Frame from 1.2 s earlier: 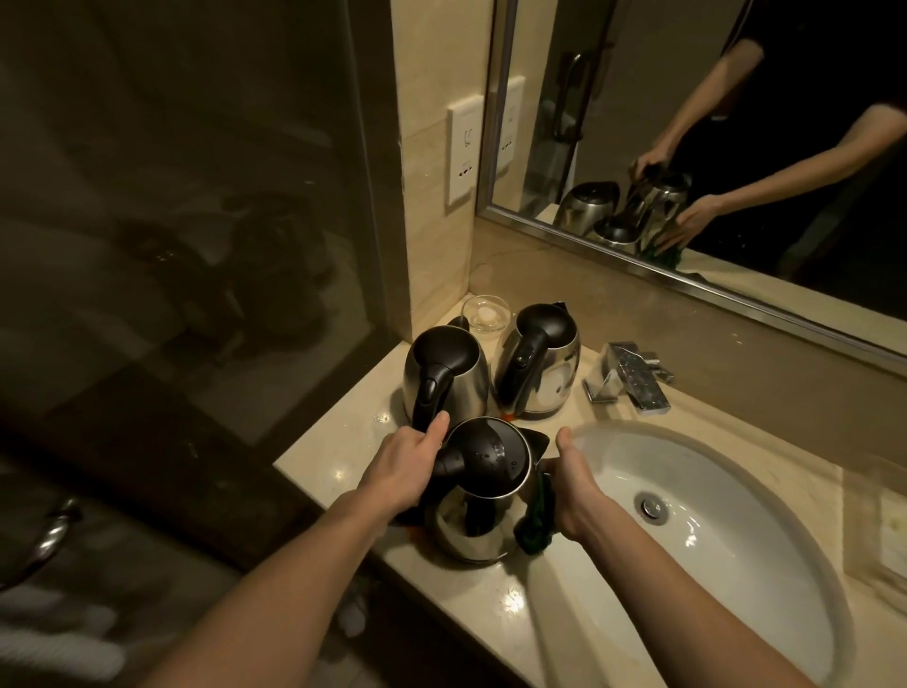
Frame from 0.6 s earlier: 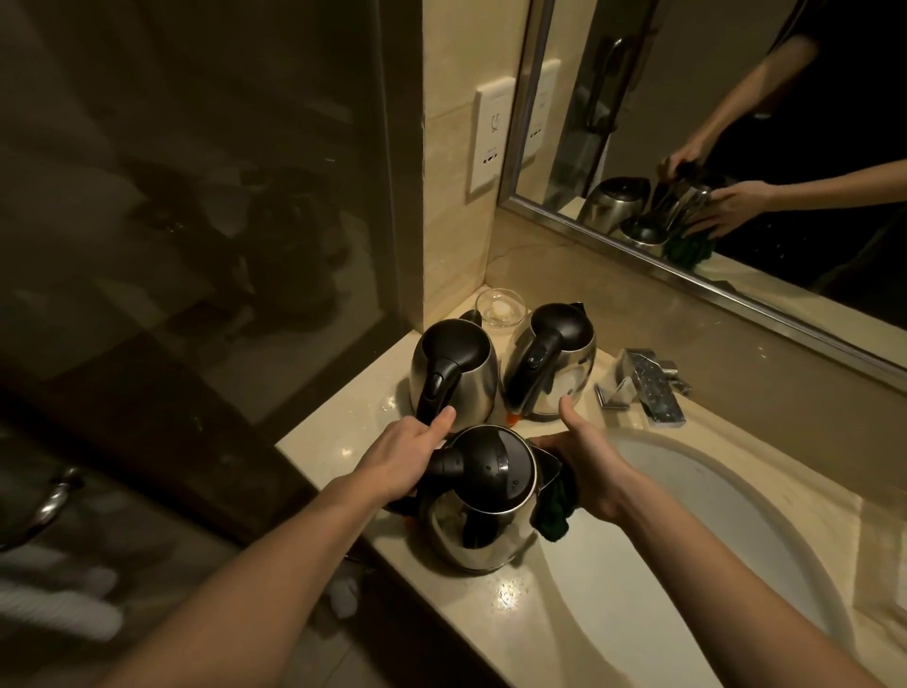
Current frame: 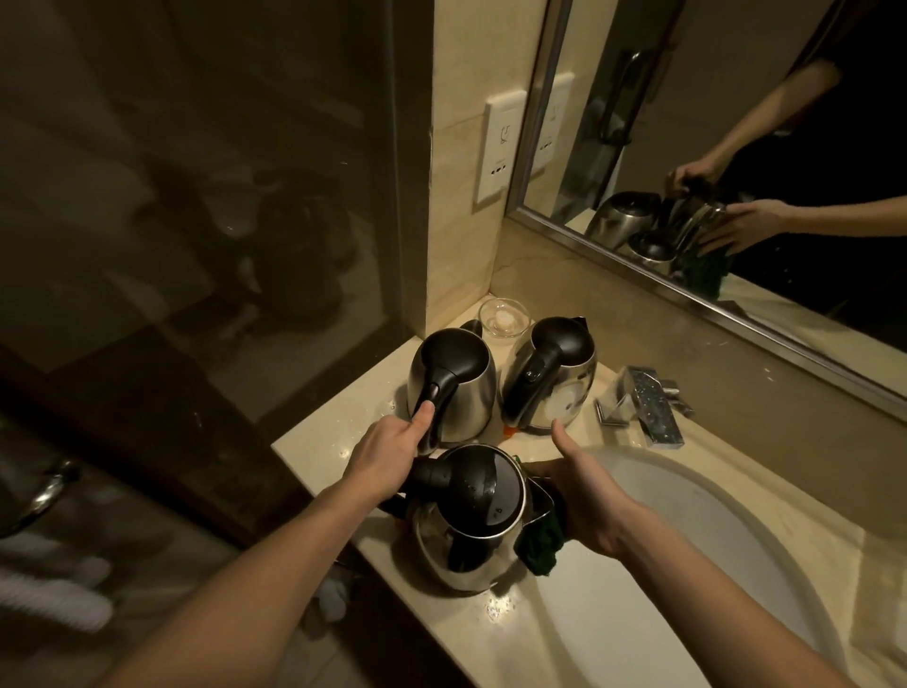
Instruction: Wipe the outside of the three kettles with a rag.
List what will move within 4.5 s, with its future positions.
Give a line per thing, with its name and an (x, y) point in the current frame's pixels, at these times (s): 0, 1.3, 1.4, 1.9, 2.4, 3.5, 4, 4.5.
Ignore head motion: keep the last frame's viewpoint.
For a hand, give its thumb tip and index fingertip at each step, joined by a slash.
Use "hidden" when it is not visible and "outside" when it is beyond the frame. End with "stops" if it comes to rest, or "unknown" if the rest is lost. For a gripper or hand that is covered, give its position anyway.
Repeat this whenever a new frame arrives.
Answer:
steel kettle with black lid: (472, 519) (461, 519) (461, 519) (461, 521) (462, 521) (437, 531) (463, 516) (462, 511)
dark green rag: (543, 533) (530, 502) (527, 489) (523, 491) (523, 498) (491, 451) (540, 521) (516, 531)
left hand: (427, 399)/(410, 454) (436, 382)/(419, 432) (437, 384)/(418, 433) (434, 383)/(420, 429) (432, 381)/(422, 430) (438, 385)/(433, 431) (425, 385)/(417, 432) (405, 394)/(412, 440)
right hand: (549, 425)/(507, 481) (504, 411)/(479, 465) (499, 404)/(481, 443) (468, 402)/(455, 457) (462, 413)/(449, 464) (406, 490)/(461, 434) (580, 429)/(514, 465) (574, 471)/(520, 469)

